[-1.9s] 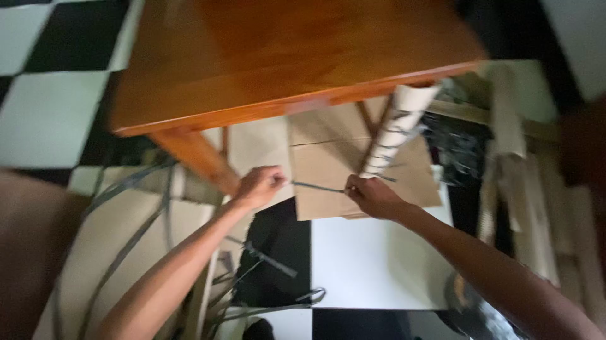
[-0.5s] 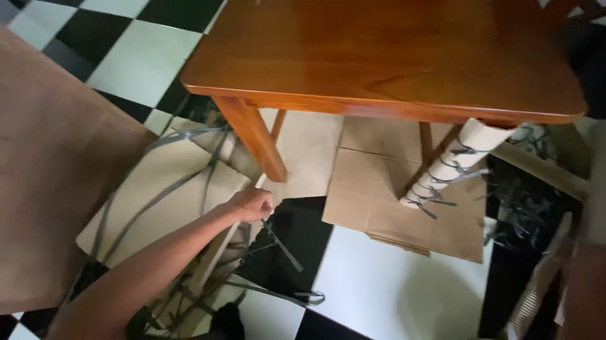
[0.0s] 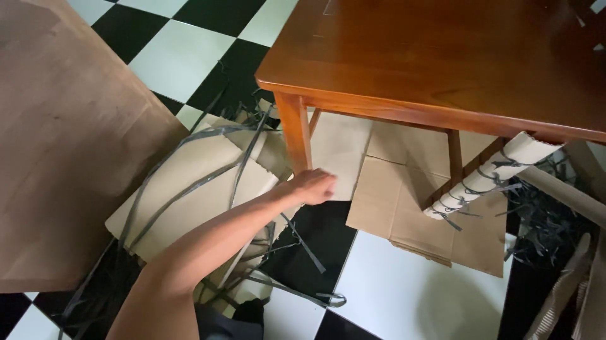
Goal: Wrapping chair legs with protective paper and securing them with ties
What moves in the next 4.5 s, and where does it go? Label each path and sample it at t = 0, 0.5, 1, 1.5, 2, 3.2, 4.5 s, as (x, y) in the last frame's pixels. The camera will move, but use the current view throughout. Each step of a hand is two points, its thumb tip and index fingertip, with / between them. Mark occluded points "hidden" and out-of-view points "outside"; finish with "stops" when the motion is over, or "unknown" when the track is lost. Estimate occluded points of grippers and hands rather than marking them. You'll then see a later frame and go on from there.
curved corrugated paper sleeve: hidden (445, 149) (369, 210) (324, 183) (315, 163) (324, 161) (320, 157)
gray plastic tie strip: hidden hidden (297, 171) (420, 151) (524, 183) (455, 210) (342, 215)
flat beige paper sheet: (336, 156) (336, 156) (336, 156) (336, 156) (336, 156) (336, 156) (352, 198)
left hand: (331, 193)/(327, 190) (298, 209)/(293, 208) (359, 238)/(368, 204) (322, 178)/(322, 169) (314, 161)/(307, 141) (324, 167)/(320, 139) (337, 156)/(325, 125)

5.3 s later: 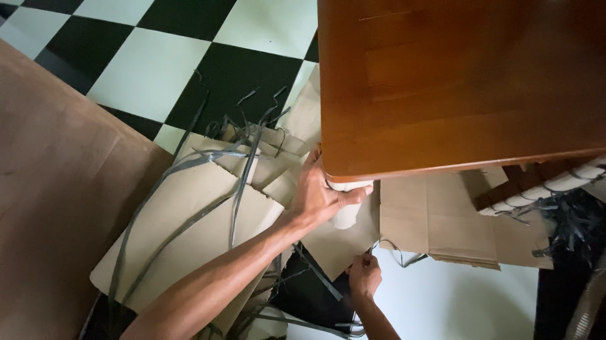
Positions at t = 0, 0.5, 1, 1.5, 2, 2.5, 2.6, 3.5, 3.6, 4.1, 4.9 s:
curved corrugated paper sleeve: (347, 202) (346, 197) (348, 184) (353, 184) (352, 182) (356, 190) (353, 198) (351, 191) (349, 188) (356, 196) (360, 193)
gray plastic tie strip: (390, 246) (428, 248) (412, 221) (410, 198) hidden hidden hidden hidden hidden hidden (382, 228)
left hand: (369, 194)/(352, 153) (370, 190)/(339, 146) (367, 181)/(333, 139) (374, 183)/(349, 147) (370, 185)/(350, 153) (362, 200)/(359, 181) (358, 210)/(368, 212) (331, 159)/(327, 112) (328, 151)/(324, 110) (331, 151)/(336, 144) (357, 172)/(346, 173)
right hand: (359, 258)/(359, 258) (382, 216)/(385, 207) (390, 184)/(406, 160) (381, 167)/(375, 160) (369, 179)/(366, 177) (348, 191)/(359, 170) (337, 184)/(353, 193) (340, 176)/(364, 176) (341, 177)/(358, 167) (349, 184)/(362, 161) (369, 175)/(376, 178)

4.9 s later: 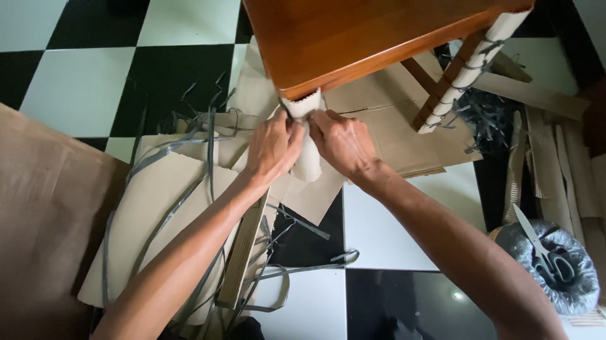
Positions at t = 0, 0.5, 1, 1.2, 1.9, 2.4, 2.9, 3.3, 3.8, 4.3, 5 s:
gray plastic tie strip: (305, 117) (306, 117) (302, 129) (302, 124) (304, 117) (301, 130) (305, 126) (301, 124) stops
left hand: (300, 123)/(293, 129) (299, 119)/(290, 129) (296, 126)/(290, 136) (297, 137)/(294, 146) (318, 137)/(311, 149) (297, 133)/(298, 123) (302, 125)/(305, 131) (288, 122)/(291, 128) (277, 115)/(279, 118) stops
right hand: (310, 123)/(318, 126) (324, 127)/(324, 129) (309, 139)/(310, 139) (311, 131)/(305, 127) (302, 136)/(298, 132) (308, 131)/(301, 131) (310, 132)/(304, 132) (310, 129)/(308, 130) (320, 122)/(319, 126) (323, 123)/(324, 122) (322, 121)/(318, 122)

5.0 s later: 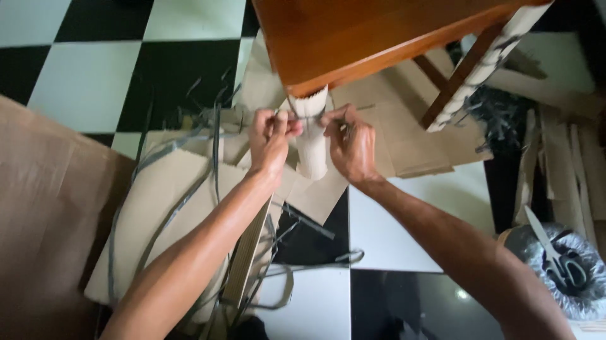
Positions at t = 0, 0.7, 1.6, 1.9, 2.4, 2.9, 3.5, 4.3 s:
left hand: (281, 110)/(283, 115) (298, 139)/(302, 141) (310, 129)/(309, 124) (305, 128)/(309, 126) (313, 125)/(310, 123) (311, 129)/(308, 127) (317, 125)/(315, 125) (298, 119)/(300, 125)
right hand: (329, 118)/(325, 119) (313, 126)/(308, 124) (311, 131)/(310, 130) (313, 128)/(312, 126) (320, 127)/(314, 126) (319, 126)/(318, 123) (321, 127)/(315, 129) (319, 124)/(320, 124)

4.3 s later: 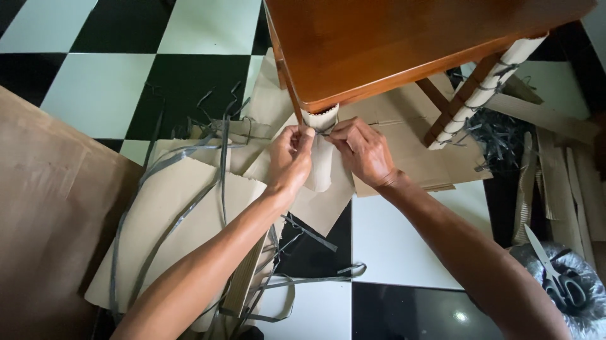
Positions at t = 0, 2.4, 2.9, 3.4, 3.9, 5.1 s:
tangled bunch of gray ties: (497, 144) (480, 141) (458, 161) (448, 173) (446, 188) (445, 186)
left hand: (310, 131)/(311, 138) (385, 291)/(369, 305) (365, 263)/(391, 245) (321, 248)/(348, 229) (260, 233)/(274, 215) (332, 152)/(301, 132)
right hand: (331, 137)/(332, 137) (460, 166)/(479, 151) (441, 173)/(440, 182) (421, 191)/(425, 189) (461, 187)/(468, 190) (324, 118)/(325, 116)

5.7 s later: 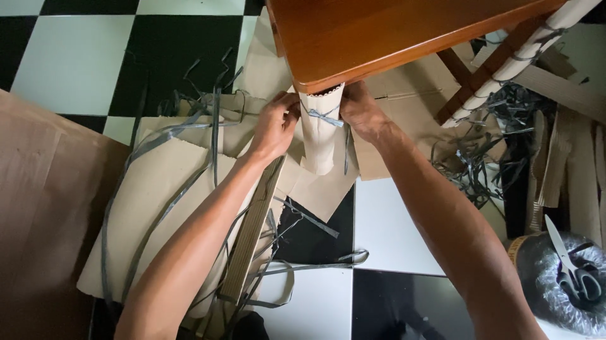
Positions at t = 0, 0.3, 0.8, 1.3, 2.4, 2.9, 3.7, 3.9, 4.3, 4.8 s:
gray plastic tie strip: (347, 132) (339, 108) (340, 140) (340, 137) (315, 139) (316, 144) (318, 138) (317, 138) (322, 130) (319, 132)
left hand: (294, 110)/(305, 103) (293, 109)/(287, 111) (288, 139)/(285, 144) (285, 145)/(280, 153) (323, 158)/(318, 161) (310, 150)/(312, 148) (303, 138)/(302, 143) (295, 136)/(295, 141) (289, 129)/(291, 130) (286, 124)/(288, 127)
right hand: (332, 89)/(324, 93) (347, 100)/(345, 94) (347, 143)/(335, 134) (349, 135)/(343, 130) (320, 150)/(314, 151) (320, 148)/(315, 145) (337, 140)/(336, 143) (340, 141)/(338, 147) (345, 130)/(343, 131) (334, 135)/(332, 137)

